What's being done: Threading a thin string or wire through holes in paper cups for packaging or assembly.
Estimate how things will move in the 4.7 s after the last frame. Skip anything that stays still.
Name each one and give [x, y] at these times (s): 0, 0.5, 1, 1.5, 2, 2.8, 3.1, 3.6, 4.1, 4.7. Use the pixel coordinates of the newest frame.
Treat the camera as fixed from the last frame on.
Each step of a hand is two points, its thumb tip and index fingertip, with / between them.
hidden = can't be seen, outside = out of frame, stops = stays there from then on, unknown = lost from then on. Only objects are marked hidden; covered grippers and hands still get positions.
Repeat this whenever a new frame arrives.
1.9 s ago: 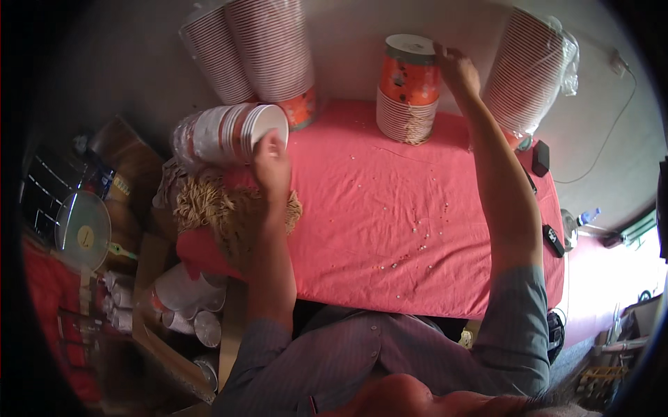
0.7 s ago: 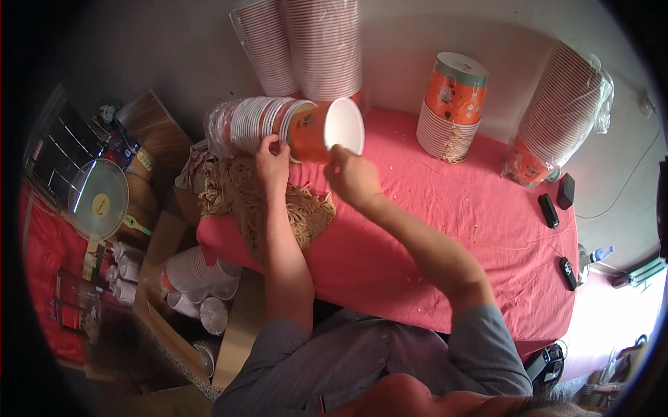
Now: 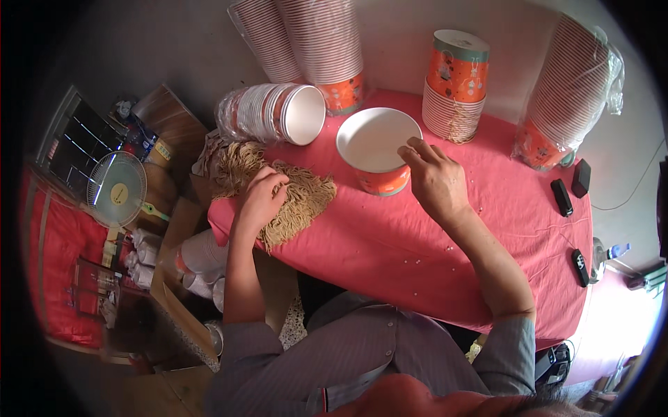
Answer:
thin tan string: hidden hidden hidden hidden hidden hidden hidden [358, 196] [368, 180] [465, 172]
left hand: [284, 185]/[285, 179] [273, 179]/[279, 175] [275, 189]/[281, 183] [277, 193]/[282, 189] [290, 192]/[291, 189] [304, 201]/[305, 194] [311, 202]/[311, 196] [352, 202]/[353, 196] [368, 188]/[374, 186] [343, 177]/[343, 164]
right hand: [416, 165]/[407, 153] [409, 172]/[400, 157] [409, 172]/[400, 160] [410, 172]/[401, 160] [410, 171]/[403, 162] [408, 173]/[404, 167] [409, 175]/[402, 160] [373, 208]/[364, 202] [380, 188]/[367, 184] [502, 112]/[486, 118]

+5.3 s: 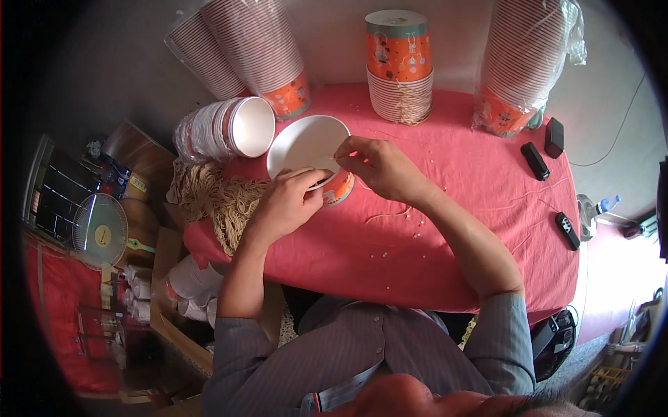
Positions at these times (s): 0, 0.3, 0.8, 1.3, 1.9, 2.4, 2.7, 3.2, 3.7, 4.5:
orange paper cup with white inside: [311, 160] [314, 159] [324, 171] [332, 169] [319, 174] [317, 177] [307, 158] [306, 140] [301, 150] [302, 153]
thin tan string: [391, 212] [394, 201] [396, 184] [398, 183] [403, 210] [394, 211] [393, 212] [336, 160] [395, 211] [396, 212]
left hand: [322, 190]/[325, 174] [307, 189]/[310, 177] [298, 176]/[309, 159] [310, 175]/[311, 164] [316, 196]/[317, 187] [322, 212]/[318, 209] [317, 186]/[310, 183] [312, 165]/[310, 156] [327, 173]/[333, 151] [328, 193]/[319, 195]
right hand: [345, 163]/[341, 158] [347, 150]/[342, 150] [360, 127]/[355, 135] [366, 124]/[366, 131] [354, 144]/[351, 142] [349, 152]/[347, 148] [348, 147]/[346, 141] [339, 166]/[336, 168] [341, 167]/[338, 170] [337, 192]/[335, 194]

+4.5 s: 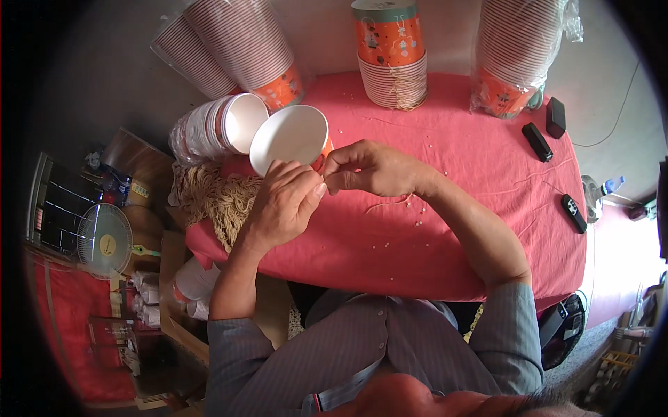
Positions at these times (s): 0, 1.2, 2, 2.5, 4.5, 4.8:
orange paper cup with white inside: [293, 147] [294, 147] [293, 148] [294, 147] [303, 154] [301, 158]
thin tan string: [395, 201] [388, 200] [318, 182] [322, 180] [372, 191] [370, 191]
left hand: [323, 186]/[314, 189] [309, 179]/[309, 170] [311, 186]/[311, 194] [320, 181]/[325, 199] [321, 172]/[316, 166] [318, 158]/[322, 148]
right hand: [332, 184]/[330, 186] [332, 182]/[328, 178] [335, 185]/[332, 182] [334, 187]/[330, 183] [337, 156]/[340, 158] [338, 159]/[337, 159]

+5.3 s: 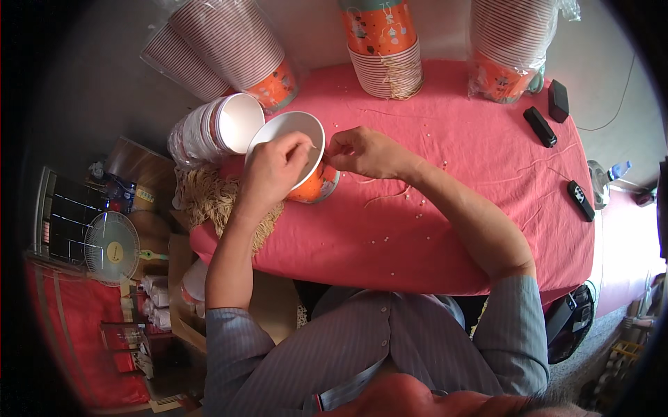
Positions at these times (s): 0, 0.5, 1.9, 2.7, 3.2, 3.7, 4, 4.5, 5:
orange paper cup with white inside: [294, 156] [299, 154] [298, 146] stops
thin tan string: [371, 182] [328, 131] [346, 121] [365, 164] [358, 137] [368, 150] [366, 148] [341, 130] [358, 143]
left hand: [307, 147]/[308, 145] [317, 131]/[319, 123] [331, 116]/[333, 120] [340, 127]/[343, 134] [335, 128]/[338, 135] [340, 130]/[346, 134] [341, 134]/[344, 134] [346, 134]/[334, 132] [334, 133]/[334, 135]
right hand: [335, 158]/[337, 157] [325, 137]/[325, 142] [359, 110]/[349, 99] [362, 124]/[363, 116] [369, 109]/[369, 106] [359, 131]/[358, 130] [353, 122]/[351, 120] [347, 119]/[348, 122] [347, 116]/[347, 112]

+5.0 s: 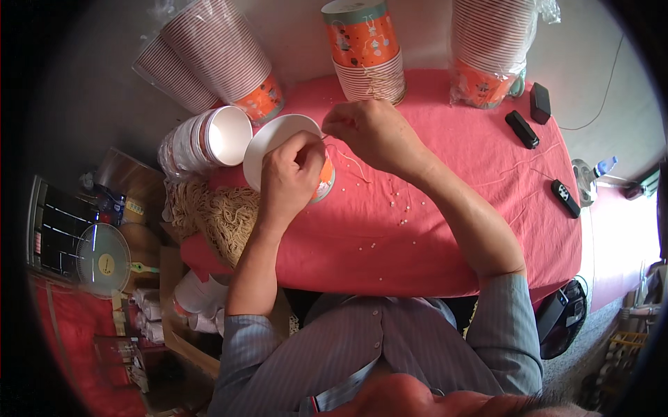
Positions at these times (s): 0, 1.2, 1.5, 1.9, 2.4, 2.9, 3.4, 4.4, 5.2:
thin tan string: [342, 154] [330, 157] [332, 159] [338, 162] [341, 162] [341, 170] [338, 168] [337, 168] [342, 174]
left hand: [318, 145]/[319, 147] [304, 137]/[309, 138] [307, 140]/[314, 144] [306, 144]/[307, 149] [313, 156]/[310, 156] [317, 159]/[315, 157] [317, 161]/[316, 157] [314, 155]/[312, 156] [323, 148]/[325, 147]
right hand: [331, 128]/[331, 125] [328, 145]/[328, 144] [331, 147]/[329, 145] [329, 143]/[327, 142] [332, 142]/[329, 137] [330, 147]/[329, 143] [333, 149]/[325, 145] [326, 155]/[325, 139] [324, 158]/[325, 142]

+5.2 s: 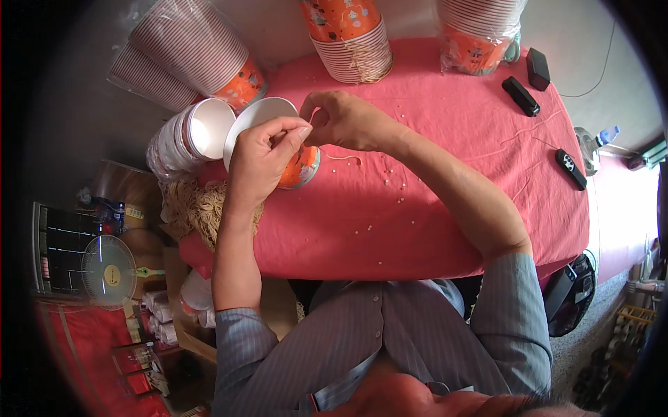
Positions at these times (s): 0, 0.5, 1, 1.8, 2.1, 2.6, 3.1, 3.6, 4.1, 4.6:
orange paper cup with white inside: [272, 143] [273, 147] [278, 158] [274, 143] [276, 141] [277, 137] [274, 135] [263, 140] stops
thin tan string: [329, 155] [324, 158] [303, 147] [314, 139] [305, 125] [299, 130] [315, 140] [287, 116] [276, 128] [275, 155]
left hand: [304, 130]/[307, 129] [298, 122]/[301, 121] [262, 144]/[263, 142] [318, 144]/[310, 134] [309, 140]/[303, 128] [310, 144]/[305, 125] [314, 143]/[304, 126] [276, 149]/[282, 132] [283, 150]/[287, 147] [266, 166]/[263, 160]
right hand: [307, 140]/[308, 124] [313, 146]/[309, 128] [334, 135]/[325, 125] [311, 131]/[307, 125] [305, 126]/[305, 116] [316, 106]/[302, 78] [440, 110]/[404, 70] [302, 81]/[276, 74] [286, 114]/[270, 109] [284, 165]/[277, 150]

